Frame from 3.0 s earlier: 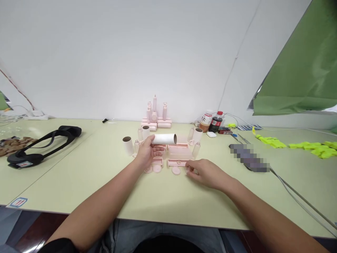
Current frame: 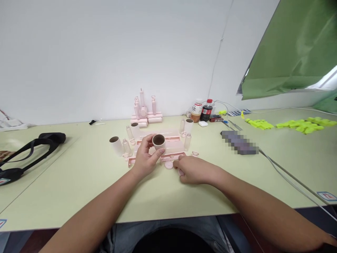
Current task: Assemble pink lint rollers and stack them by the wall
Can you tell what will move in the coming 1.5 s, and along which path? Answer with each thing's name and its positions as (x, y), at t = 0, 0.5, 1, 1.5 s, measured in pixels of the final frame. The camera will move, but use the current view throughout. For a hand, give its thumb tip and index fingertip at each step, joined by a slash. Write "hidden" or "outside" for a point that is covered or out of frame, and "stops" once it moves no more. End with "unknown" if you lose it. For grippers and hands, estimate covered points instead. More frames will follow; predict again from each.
white lint paper roll: (158, 144) (160, 145) (164, 152) (164, 153)
round pink end cap: hidden (173, 165) (173, 147) (171, 148)
left hand: (172, 148)/(167, 136) (173, 151)/(168, 138) (179, 157)/(179, 143) (181, 158)/(180, 144)
right hand: (194, 175)/(190, 174) (184, 170)/(182, 168) (185, 154)/(188, 153) (184, 155)/(184, 155)

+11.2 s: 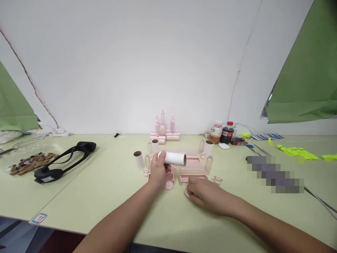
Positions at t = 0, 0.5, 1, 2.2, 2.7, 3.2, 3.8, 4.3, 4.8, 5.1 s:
white lint paper roll: (173, 159) (179, 160) (184, 164) (185, 163) (182, 157) (174, 160) (176, 162) (178, 160) (179, 163) (182, 167)
round pink end cap: (187, 193) (204, 162) (200, 163) (200, 164) (193, 155) (184, 167) (182, 173) (183, 173) (181, 177) (182, 182)
pink roller housing: (192, 179) (192, 179) (192, 179) (192, 179) (192, 179) (192, 179) (192, 179) (193, 179) (194, 182) (195, 188)
left hand: (175, 150)/(176, 156) (183, 154)/(180, 159) (191, 158)/(182, 161) (191, 158)/(185, 162) (184, 153)/(184, 160) (179, 151)/(177, 152) (184, 152)/(184, 152) (190, 157)/(182, 146) (194, 160)/(186, 149) (196, 165)/(190, 153)
right hand: (202, 192)/(206, 200) (214, 163)/(214, 157) (211, 167)/(217, 172) (210, 169)/(209, 161) (210, 169)/(214, 152) (206, 175)/(199, 166) (214, 176)/(213, 174) (220, 190)/(218, 187) (215, 176)/(210, 174) (211, 178)/(208, 179)

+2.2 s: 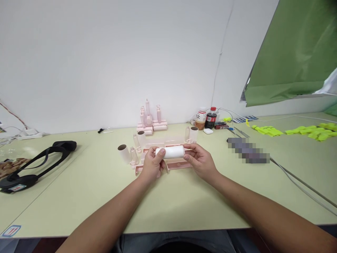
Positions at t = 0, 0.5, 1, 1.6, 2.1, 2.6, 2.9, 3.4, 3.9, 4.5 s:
white lint paper roll: (170, 153) (167, 147) (160, 151) (161, 153) (163, 150) (164, 153) (168, 157) (173, 164) (177, 168) (178, 170)
round pink end cap: (184, 151) (178, 143) (170, 156) (167, 162) (168, 162) (167, 167) (168, 171) hidden hidden hidden
pink roller housing: (179, 166) (179, 166) (179, 166) (179, 166) (178, 166) (178, 170) (179, 175) (185, 176) (187, 177) (184, 176)
left hand: (175, 146)/(171, 151) (169, 143)/(170, 150) (163, 141)/(162, 143) (168, 142)/(169, 142) (174, 146)/(167, 136) (178, 149)/(171, 138) (181, 153)/(176, 142) (187, 161)/(184, 148) (191, 165)/(188, 150) (191, 167)/(190, 148)
right hand: (193, 155)/(193, 148) (194, 155)/(198, 138) (190, 161)/(184, 153) (198, 161)/(197, 159) (204, 172)/(202, 170) (200, 160)/(195, 159) (196, 163)/(193, 164) (192, 153)/(198, 160) (193, 152)/(197, 159) (196, 152)/(194, 160)

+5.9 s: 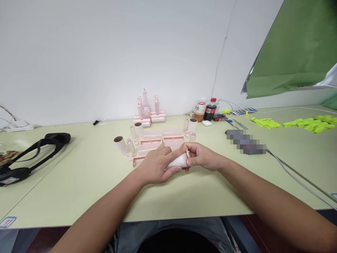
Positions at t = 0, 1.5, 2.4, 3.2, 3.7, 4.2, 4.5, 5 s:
white lint paper roll: (178, 162) (179, 165) (171, 163) (169, 160) (177, 162) (174, 164) (175, 163) (175, 159)
pink roller housing: (185, 167) (186, 171) (178, 171) (176, 170) (181, 170) (182, 167) (183, 163) (186, 155)
left hand: (190, 169)/(195, 148) (194, 172)/(199, 151) (187, 152)/(189, 147) (182, 147)/(185, 144) (187, 161)/(195, 154) (196, 171)/(189, 163) (196, 170)/(188, 162) (195, 170)/(187, 152)
right hand: (196, 163)/(194, 156) (199, 166)/(194, 161) (189, 146)/(187, 156) (188, 150)/(187, 156) (189, 151)/(185, 162) (190, 164)/(200, 162) (190, 161)/(201, 162) (191, 162)/(192, 154)

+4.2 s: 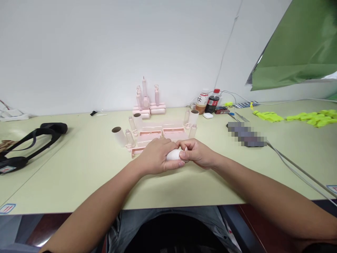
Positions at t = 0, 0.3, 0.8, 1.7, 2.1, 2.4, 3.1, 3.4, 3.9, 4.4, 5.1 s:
white lint paper roll: (173, 155) (174, 154) (174, 150) (172, 146) (162, 145) (159, 145) (156, 144) (158, 145) (160, 145) (162, 147) (152, 139)
pink roller housing: (181, 158) (182, 154) (185, 147) (180, 144) (170, 146) (168, 144) (164, 144) (167, 147) (168, 147) (170, 149) (161, 138)
clear pink roller handle: (193, 131) (193, 131) (193, 131) (193, 131) (193, 131) (192, 133) (181, 146) (181, 147) (181, 147) (182, 148) (178, 142)
left hand: (196, 163)/(188, 155) (196, 161)/(187, 153) (194, 161)/(187, 144) (190, 152)/(183, 143) (176, 133)/(175, 136) (171, 129)/(174, 135) (172, 134)/(172, 135) (175, 137)/(174, 135) (179, 141)/(174, 134) (182, 142)/(176, 135) (170, 131)/(165, 128)
right hand: (189, 155)/(199, 154) (190, 153)/(201, 153) (191, 154)/(192, 145) (190, 147)/(190, 139) (207, 124)/(208, 119) (201, 135)/(200, 131) (193, 153)/(182, 140) (192, 152)/(184, 144) (190, 150)/(184, 145) (188, 152)/(183, 148) (206, 151)/(211, 147)

